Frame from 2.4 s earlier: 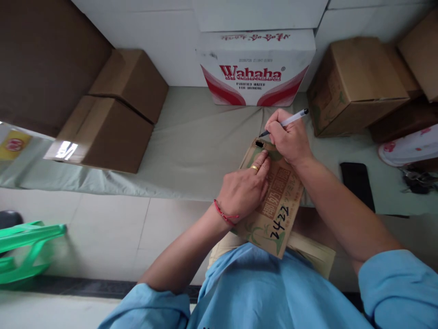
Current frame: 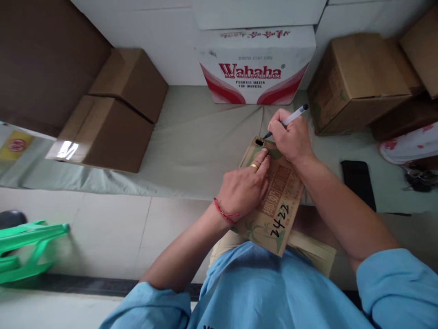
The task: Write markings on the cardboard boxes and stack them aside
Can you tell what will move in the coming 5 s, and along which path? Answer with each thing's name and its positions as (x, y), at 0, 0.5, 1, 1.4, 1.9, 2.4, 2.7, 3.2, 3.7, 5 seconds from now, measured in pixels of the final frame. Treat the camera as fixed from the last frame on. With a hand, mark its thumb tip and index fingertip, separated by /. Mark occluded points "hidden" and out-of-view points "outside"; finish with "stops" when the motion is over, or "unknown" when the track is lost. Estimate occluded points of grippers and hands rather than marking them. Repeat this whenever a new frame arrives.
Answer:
green-printed coconut cardboard box: (272, 197) (272, 196) (268, 195) (256, 189) (257, 185) (249, 186) (237, 187) (232, 190) (245, 184) (255, 186)
black and white marker pen: (286, 122) (336, 133) (318, 167) stops
black smartphone: (358, 184) (358, 184) (358, 184) (353, 181) (354, 180) (303, 175) (291, 170) (285, 174) (315, 176) (352, 183)
left hand: (263, 175)/(268, 157) (261, 174)/(268, 162) (306, 259)/(301, 214) (232, 229)/(249, 224) (270, 181)/(270, 163) (268, 180)/(267, 160) (266, 180)/(265, 156) (261, 180)/(264, 158) (267, 181)/(265, 158) (214, 198)/(217, 190)
right hand: (270, 119)/(275, 131) (322, 124)/(313, 120) (322, 176)/(320, 158) (340, 194)/(367, 186) (342, 192)/(366, 189) (294, 198)/(315, 167) (279, 191)/(311, 163) (272, 193)/(307, 165) (296, 192)/(332, 168) (312, 180)/(288, 173)

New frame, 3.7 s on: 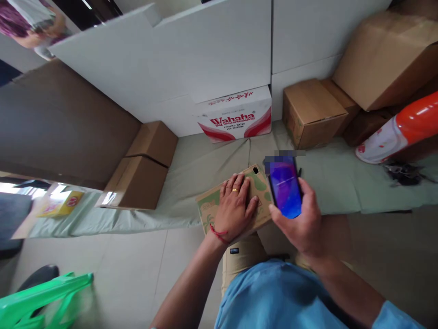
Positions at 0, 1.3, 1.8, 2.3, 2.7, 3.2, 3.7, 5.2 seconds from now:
green-printed coconut cardboard box: (234, 203) (243, 203) (278, 193) (427, 39) (330, 91) stops
black smartphone: (284, 186) (338, 187) stops
plain cardboard box with torn corner: (134, 184) (134, 184) (134, 184) (134, 184) (134, 184) (140, 180) (147, 176) (254, 197)
left hand: (254, 198)/(251, 179) (212, 219)/(217, 213) (243, 216)/(233, 200) (232, 207)/(229, 211) (171, 221)/(171, 220) unknown
right hand: (273, 202)/(297, 178) (288, 190)/(274, 189) (341, 242)/(326, 174) (372, 109)/outside (307, 173)/(311, 160) (278, 207)/(275, 203) (278, 208)/(276, 205) (295, 229)/(288, 198)

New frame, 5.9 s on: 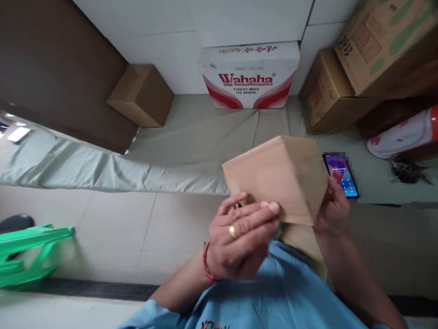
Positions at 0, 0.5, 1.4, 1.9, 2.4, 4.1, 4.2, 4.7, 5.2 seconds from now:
plain cardboard box with torn corner: (277, 178) (273, 172) (270, 167) (282, 170) (279, 167) (278, 181) (265, 180) (261, 175) (283, 178)
left hand: (264, 236)/(272, 226) (228, 181)/(225, 162) (218, 191)/(225, 188) (209, 192)/(217, 186) (209, 180)/(219, 172) (226, 186)/(234, 181) (218, 186)/(226, 182) (236, 231)/(238, 204) (260, 222)/(277, 216)

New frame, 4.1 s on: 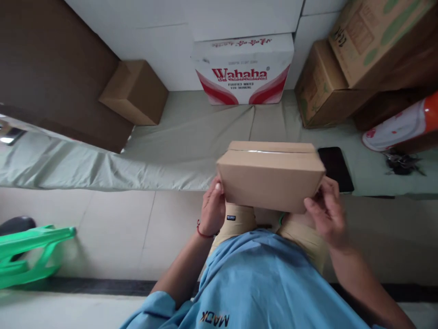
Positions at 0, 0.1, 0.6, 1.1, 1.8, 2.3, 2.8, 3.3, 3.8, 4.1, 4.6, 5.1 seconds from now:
black smartphone: (336, 169) (336, 169) (336, 169) (336, 169) (333, 163) (333, 164) (336, 167) hidden hidden (332, 142) (338, 163) (308, 145)
plain cardboard box with torn corner: (270, 175) (252, 175) (253, 170) (269, 174) (276, 157) (268, 159) (266, 158) (256, 165) (240, 161) (263, 161) stops
left hand: (220, 182)/(229, 177) (213, 182)/(221, 179) (230, 225)/(231, 198) (254, 215)/(269, 209) (259, 193)/(274, 178) (253, 184)/(255, 160) (248, 180)/(252, 152) (250, 185)/(254, 159) (252, 183)/(257, 159) (248, 184)/(253, 159) (244, 182)/(254, 160) (244, 185)/(250, 156)
right hand: (304, 201)/(310, 176) (285, 213)/(293, 183) (296, 187)/(286, 178) unknown

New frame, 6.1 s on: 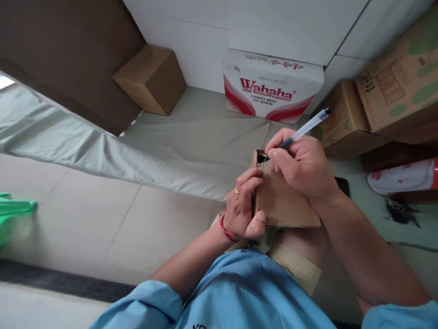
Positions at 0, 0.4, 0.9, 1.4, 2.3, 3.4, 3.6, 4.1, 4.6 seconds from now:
black and white marker pen: (298, 133) (291, 139) (287, 137) (298, 138) (299, 134) (296, 132) (297, 131) (303, 131) (388, 167)
right hand: (271, 152)/(272, 161) (266, 153)/(269, 165) (265, 153)/(268, 164) (273, 151)/(274, 162) (276, 143)/(275, 154) (273, 146)/(271, 153) (274, 146)/(272, 154) (277, 142)/(277, 153) (350, 150)/(347, 142)

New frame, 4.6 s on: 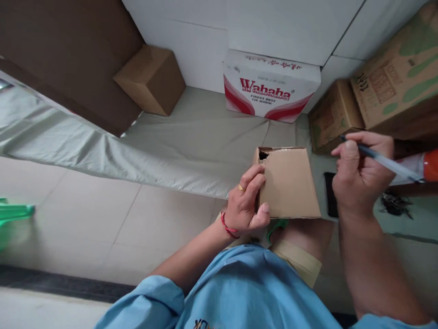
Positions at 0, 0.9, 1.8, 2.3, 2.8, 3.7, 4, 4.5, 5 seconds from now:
black and white marker pen: (380, 159) (303, 187) stops
black smartphone: (331, 194) (335, 193) (373, 186) (313, 181) (323, 189) (353, 200) (335, 195) (332, 198) (336, 207)
plain cardboard box with torn corner: (286, 183) (285, 180) (290, 180) (310, 160) (309, 161) (292, 180) (259, 174) (236, 173) (236, 179)
left hand: (270, 208)/(271, 179) (269, 214)/(281, 201) (274, 215)/(282, 200) (277, 223)/(282, 204) (275, 219)/(280, 206) (273, 210)/(284, 198) (238, 205)/(237, 193) (193, 181)/(197, 179) (213, 191)/(212, 177)
right hand: (346, 146)/(343, 137) (323, 204)/(343, 204) (340, 193)/(373, 184) (278, 199)/(317, 172) (276, 198)/(319, 174) (335, 202)/(359, 201) (324, 201)/(345, 199) (322, 196)/(338, 194) (273, 185)/(272, 169)

